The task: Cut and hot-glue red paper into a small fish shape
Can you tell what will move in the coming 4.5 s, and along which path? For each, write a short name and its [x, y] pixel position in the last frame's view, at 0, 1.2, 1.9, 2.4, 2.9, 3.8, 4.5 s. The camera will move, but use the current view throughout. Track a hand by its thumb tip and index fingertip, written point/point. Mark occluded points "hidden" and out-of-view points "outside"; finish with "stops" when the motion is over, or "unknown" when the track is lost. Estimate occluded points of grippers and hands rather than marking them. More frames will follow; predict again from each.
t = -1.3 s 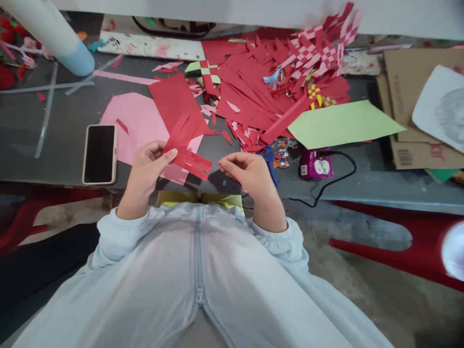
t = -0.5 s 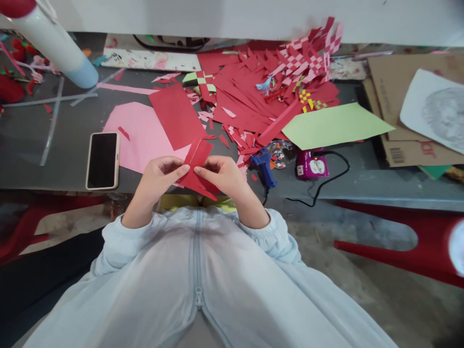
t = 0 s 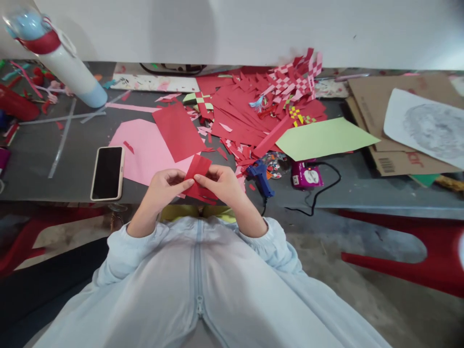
red woven paper strips: [197, 180] [187, 176] [181, 157] [180, 147] [184, 150] [187, 151] [187, 147]
left hand: [196, 182]/[190, 183] [181, 183]/[177, 188] [171, 159]/[170, 165] [174, 149]/[172, 158] [180, 149]/[172, 155] [183, 154]/[179, 155] [183, 156]/[177, 156]
right hand: [193, 177]/[192, 177] [186, 162]/[194, 171] [177, 151]/[191, 158] [179, 146]/[185, 151] [177, 145]/[188, 150] [186, 128]/[190, 135] [196, 120]/[199, 126]

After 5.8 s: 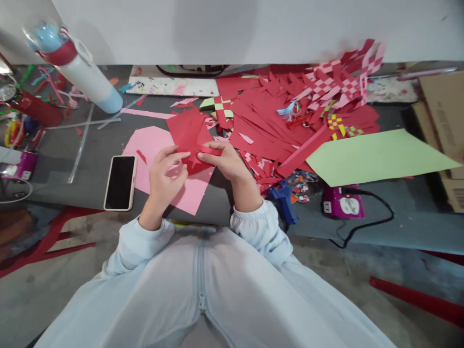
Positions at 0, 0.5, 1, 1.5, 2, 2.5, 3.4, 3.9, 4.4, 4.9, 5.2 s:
left hand: [187, 166]/[188, 155] [183, 158]/[188, 154] [191, 153]/[192, 155] [191, 153]/[190, 160] [191, 153]/[189, 157] [191, 155]/[188, 159] [188, 154]/[186, 160] [189, 151]/[185, 159] [191, 151]/[188, 156] [181, 143]/[184, 157] [192, 150]/[192, 154]
right hand: [196, 156]/[198, 157] [193, 161]/[191, 160] [191, 151]/[195, 153] [190, 152]/[195, 155] [191, 154]/[194, 156] [190, 152]/[194, 155] [188, 154]/[195, 157] [188, 157]/[194, 157] [191, 156]/[193, 156] [191, 165]/[186, 157] [198, 148]/[201, 152]

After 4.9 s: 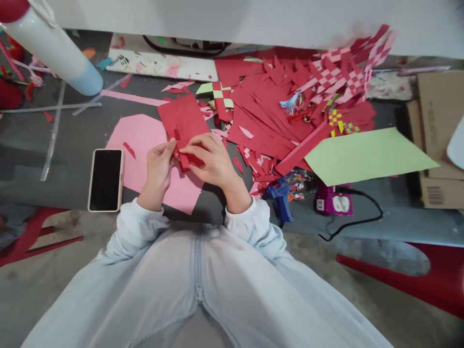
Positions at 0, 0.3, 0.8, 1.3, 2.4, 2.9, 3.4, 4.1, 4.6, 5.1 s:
red woven paper strips: [183, 154] [191, 152] [196, 151] [187, 145] [186, 147] stops
left hand: [176, 138]/[179, 153] [188, 146]/[188, 150] [203, 161]/[195, 164] [188, 147]/[179, 149] [189, 149]/[183, 149] [190, 149]/[184, 156] unknown
right hand: [186, 162]/[180, 154] [195, 144]/[197, 148] [199, 139]/[197, 140] [196, 140]/[198, 144] [193, 145]/[196, 147] [191, 146]/[188, 142] [190, 147]/[187, 146] [192, 146]/[189, 150] [192, 149]/[191, 146] [194, 147]/[193, 150]

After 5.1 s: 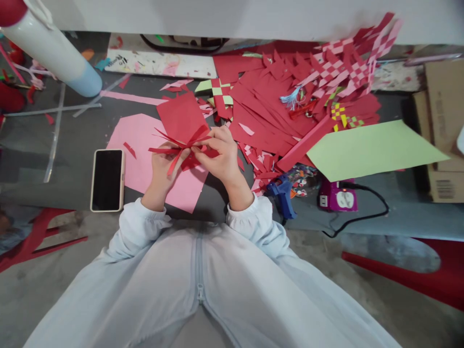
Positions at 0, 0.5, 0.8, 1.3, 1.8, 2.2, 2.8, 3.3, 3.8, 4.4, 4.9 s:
red woven paper strips: [186, 148] [185, 147] [186, 147] [186, 147] [186, 148] [184, 149] [186, 148] [188, 153] [178, 162] [174, 170] [175, 179]
left hand: [193, 150]/[185, 152] [193, 149]/[183, 153] [195, 150]/[183, 154] [195, 150]/[185, 153] [194, 149]/[183, 154] [195, 151]/[183, 153] [187, 148]/[181, 149] [184, 162]/[184, 154] [176, 170]/[176, 169] [169, 174]/[167, 176] [175, 184]/[172, 183]
right hand: [194, 145]/[192, 148] [193, 143]/[194, 151] [194, 144]/[194, 152] [193, 144]/[196, 150] [191, 143]/[192, 149] [190, 144]/[191, 149] [193, 143]/[193, 148] [191, 150]/[194, 153] [184, 160]/[188, 163] [189, 179]/[186, 184] [191, 179]/[190, 180]

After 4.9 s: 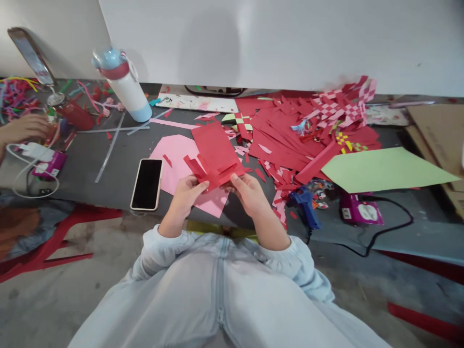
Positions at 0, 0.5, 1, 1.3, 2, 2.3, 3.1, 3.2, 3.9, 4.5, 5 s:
red woven paper strips: [212, 178] [218, 180] [217, 174] [215, 177] [219, 174] [220, 170] [220, 170] [220, 170] [220, 170] [237, 174] [245, 175]
scissors with yellow and red handles: [50, 130] [50, 130] [50, 130] [50, 130] [112, 166] [114, 166] [206, 153] [224, 158] [266, 169] [262, 196] [265, 206]
left hand: [212, 181]/[208, 183] [214, 186]/[212, 187] [206, 184]/[208, 180] [187, 183]/[188, 174] [110, 183]/[108, 179] [104, 182]/[106, 177] [189, 177]/[192, 166] [206, 182]/[208, 171] [210, 176]/[207, 174] [224, 180]/[219, 175] [228, 180]/[223, 164]
right hand: [230, 174]/[224, 181] [225, 181]/[228, 169] [222, 176]/[225, 167] [220, 177]/[220, 169] [213, 178]/[208, 175] [198, 187]/[192, 185] [207, 175]/[202, 173] [216, 175]/[212, 175] [262, 187]/[261, 183] [277, 208]/[268, 212] [279, 229]/[273, 223]

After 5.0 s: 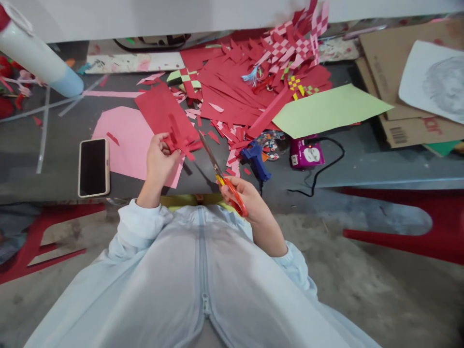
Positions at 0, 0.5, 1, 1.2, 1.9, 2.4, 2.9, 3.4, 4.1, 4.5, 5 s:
red woven paper strips: [180, 143] [181, 109] [184, 67] [181, 75] [159, 73] [168, 75] [172, 81] [174, 90] stops
scissors with yellow and red handles: [218, 172] [215, 161] [210, 125] [204, 128] [204, 137] [215, 120] [202, 134] [200, 131] [197, 125] [193, 119] [192, 116]
left hand: [178, 153]/[170, 137] [184, 114]/[171, 96] [195, 89]/[182, 62] [191, 95]/[182, 71] [172, 97]/[175, 88] [177, 103]/[186, 89] [189, 101]/[184, 87] [196, 107]/[189, 101] [199, 108]/[190, 109] stops
right hand: [217, 190]/[220, 187] [225, 190]/[215, 184] [222, 167]/[214, 165] [218, 168]/[210, 166] [217, 167]/[211, 170] [230, 162]/[224, 164] [204, 166]/[210, 160] unknown

